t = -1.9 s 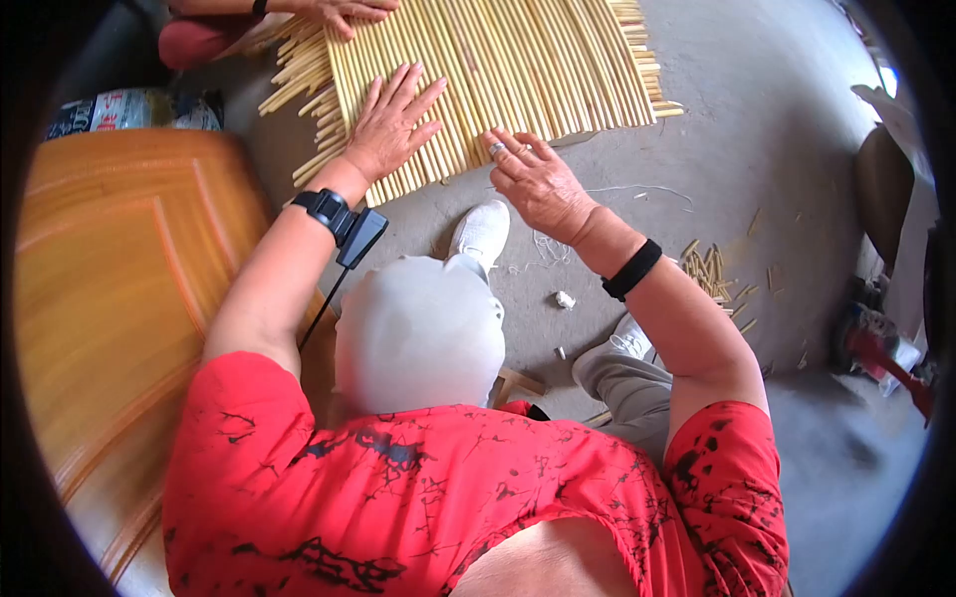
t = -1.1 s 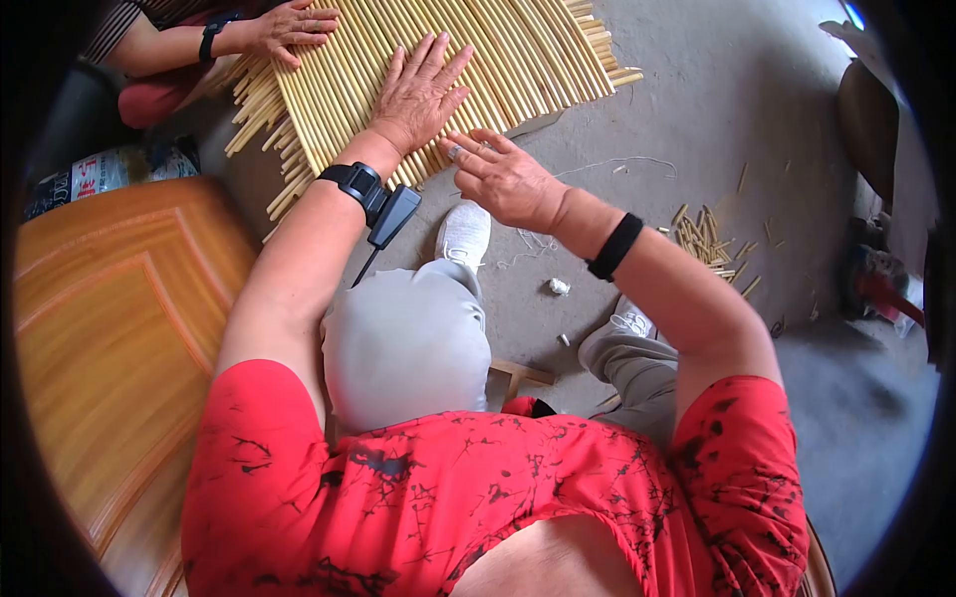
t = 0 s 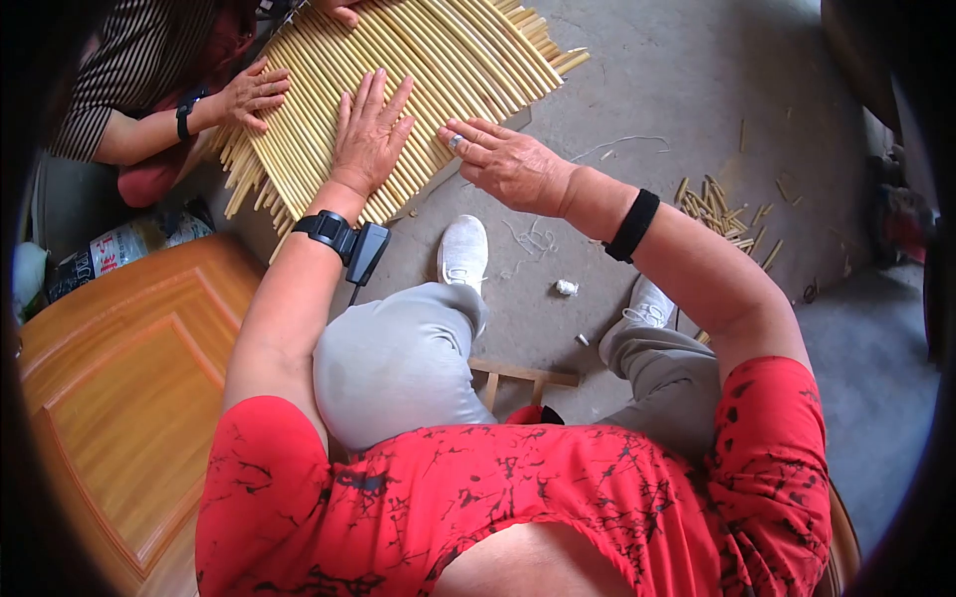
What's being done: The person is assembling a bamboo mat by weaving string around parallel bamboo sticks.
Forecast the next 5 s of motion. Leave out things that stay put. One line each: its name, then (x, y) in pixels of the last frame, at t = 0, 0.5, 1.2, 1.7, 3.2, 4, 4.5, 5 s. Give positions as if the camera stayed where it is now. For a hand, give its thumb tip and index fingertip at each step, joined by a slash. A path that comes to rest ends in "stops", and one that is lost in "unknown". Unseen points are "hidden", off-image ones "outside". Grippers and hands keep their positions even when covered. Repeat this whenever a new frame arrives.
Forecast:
white string with needle: (609, 143) (630, 140) (632, 138) (633, 125) (613, 143) (602, 157) (604, 153) (612, 148)
left hand: (412, 119)/(411, 78) (414, 118)/(413, 80) (473, 87)/(480, 46) (474, 85)/(478, 44) (525, 92)/(540, 52) unknown
right hand: (479, 175)/(464, 160) (494, 164)/(486, 152) (539, 169)/(543, 162) (508, 137)/(499, 119) (625, 90)/(630, 96) (588, 94)/(584, 103) (588, 75)/(584, 86) (591, 81)/(585, 83)

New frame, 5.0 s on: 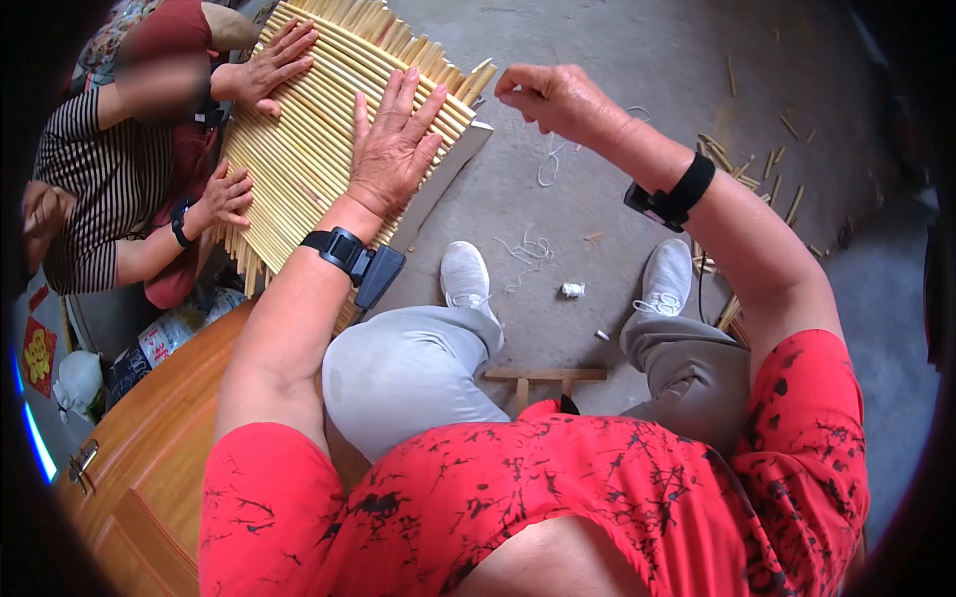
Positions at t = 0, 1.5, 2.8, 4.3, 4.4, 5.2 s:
white string with needle: (550, 161) (513, 153) (523, 146) (502, 156) (497, 157) (483, 165)
right hand: (502, 94)/(500, 96) (455, 35)/(454, 39) (465, 34)/(459, 38) (476, 76)/(474, 78) (470, 79)/(468, 81) (468, 86)/(471, 86)

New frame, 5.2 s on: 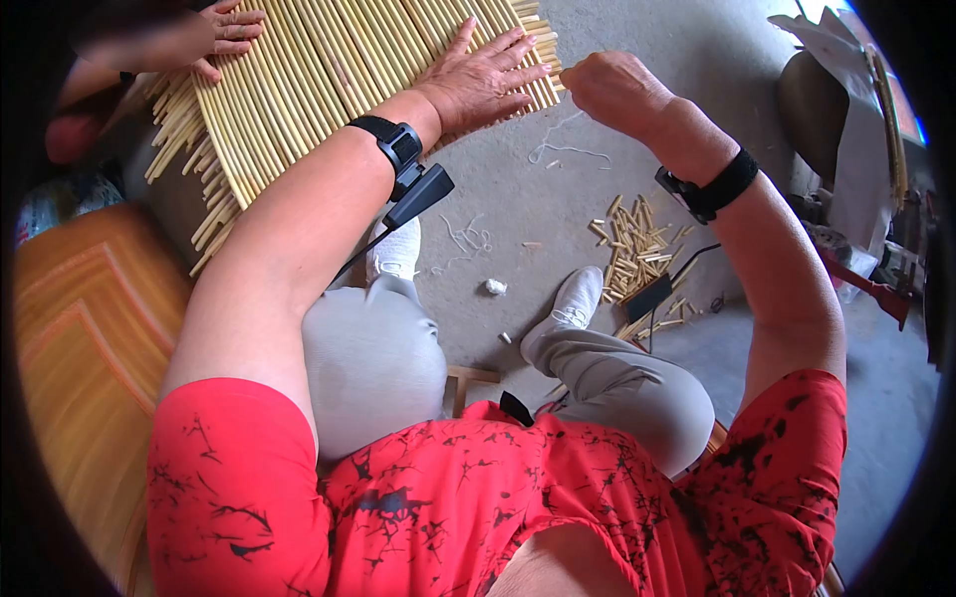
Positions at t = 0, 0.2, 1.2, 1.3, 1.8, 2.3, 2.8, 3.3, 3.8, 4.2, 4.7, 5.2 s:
white string with needle: (548, 143) (543, 143) (541, 146) (541, 147) (539, 147) (539, 146) (545, 148) (578, 152) (587, 150) (586, 146) (584, 155) (581, 154)
left hand: (532, 104)/(545, 65) (527, 99)/(544, 67) (535, 105)/(544, 67) (535, 105)/(545, 68) (526, 98)/(545, 67) (515, 93)/(538, 65) (523, 98)/(538, 70) (524, 97)/(551, 70) (530, 134)/(554, 74) (528, 130)/(554, 76) (513, 134)/(551, 75) (513, 139)/(549, 71)
right hand: (586, 84)/(583, 85) (583, 79)/(575, 78) (581, 81)/(574, 84) (580, 81)/(572, 84) (573, 85)/(572, 87) (568, 87)/(568, 89) (564, 87)/(561, 88) (628, 51)/(631, 43) (584, 76)/(564, 84) (579, 76)/(560, 85) (560, 89)/(555, 81) (572, 94)/(563, 94)

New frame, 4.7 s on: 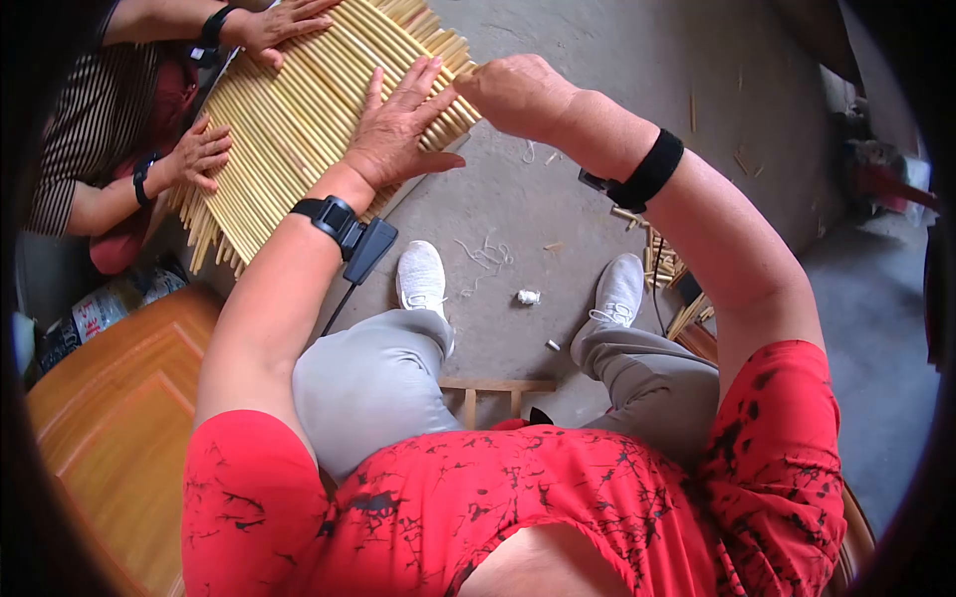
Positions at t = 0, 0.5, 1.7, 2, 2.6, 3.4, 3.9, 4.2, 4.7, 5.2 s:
white string with needle: (533, 152) (528, 153) (532, 165) (527, 162) (524, 164) (519, 165) stops
bamboo stick mat: (314, 119) (314, 119) (338, 145) (340, 149) (340, 152) stops
left hand: (458, 157)/(465, 86) (458, 162)/(463, 82) (449, 119)/(452, 119) (450, 118)/(450, 118) (451, 120)/(451, 121) (451, 119)/(448, 122) (451, 121)/(450, 122) (449, 120)/(448, 120) (452, 119)/(446, 118) (445, 122)/(438, 119)
right hand: (477, 96)/(472, 90) (490, 96)/(486, 99) (486, 95)/(484, 97) (487, 99)/(494, 95) (481, 101)/(491, 100) (480, 100)/(490, 97) (474, 99)/(485, 96) (475, 99)/(486, 95) (473, 120)/(477, 106) (475, 131)/(466, 111)

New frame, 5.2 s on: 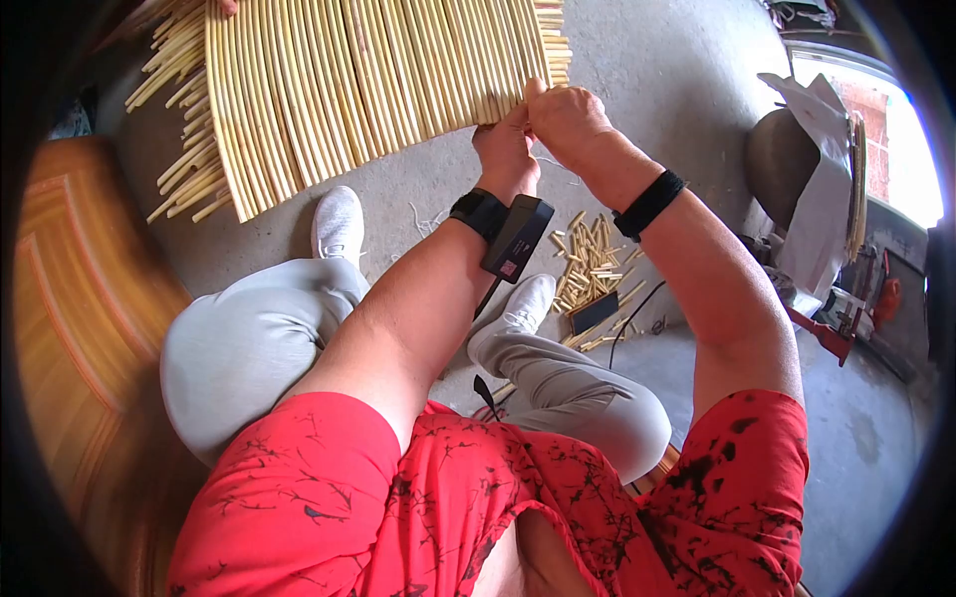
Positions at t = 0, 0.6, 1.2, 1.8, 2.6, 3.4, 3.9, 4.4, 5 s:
white string with needle: (556, 164) (552, 162) (591, 176) (568, 163) (569, 163) (573, 165) (538, 135) (605, 192) (555, 167)
bamboo stick mat: (361, 67) (360, 72) (399, 51) (442, 39) (445, 39) (442, 40) (423, 37) (413, 28) (422, 36)
right hand: (540, 120)/(545, 101) (533, 118)/(532, 68) (531, 144)/(517, 141) (541, 113)/(529, 104) (534, 110)/(525, 101) (538, 116)/(532, 115) (588, 164)/(590, 166) (703, 271)/(708, 273) (674, 233)/(675, 239)

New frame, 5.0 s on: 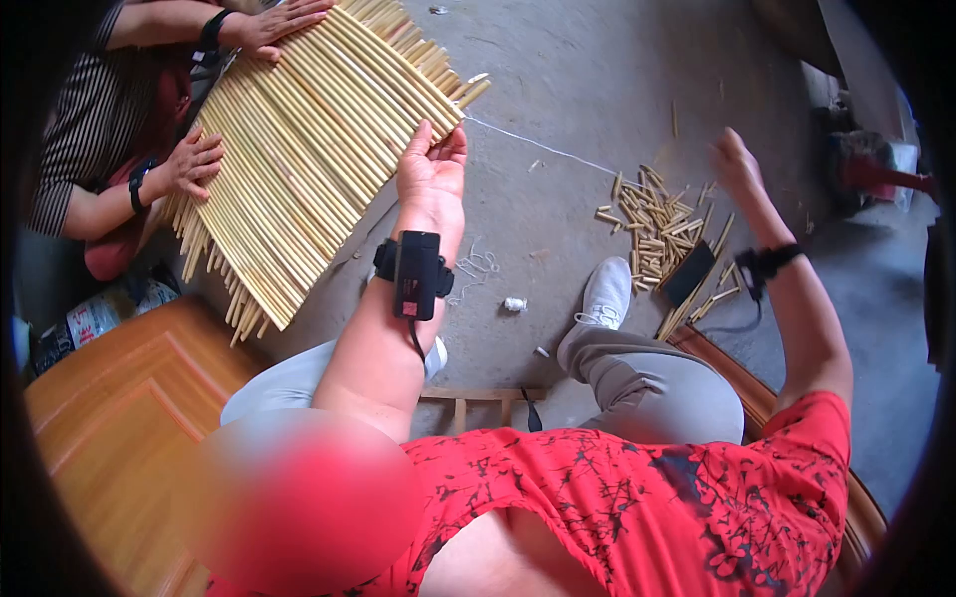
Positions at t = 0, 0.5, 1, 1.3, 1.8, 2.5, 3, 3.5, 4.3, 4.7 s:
white string with needle: (545, 148) (498, 161) (498, 141) (480, 141) (439, 109) (488, 141) (506, 154) (512, 139) (459, 138) (458, 134)
right hand: (709, 146)/(717, 153) (463, 114)/(458, 114) (488, 75)/(489, 78) (452, 70)/(450, 63) (473, 110)/(466, 118) (495, 149)/(495, 155) (581, 114)/(578, 120) (535, 112)/(528, 113) (474, 134)/(471, 139) (464, 129)/(461, 131)

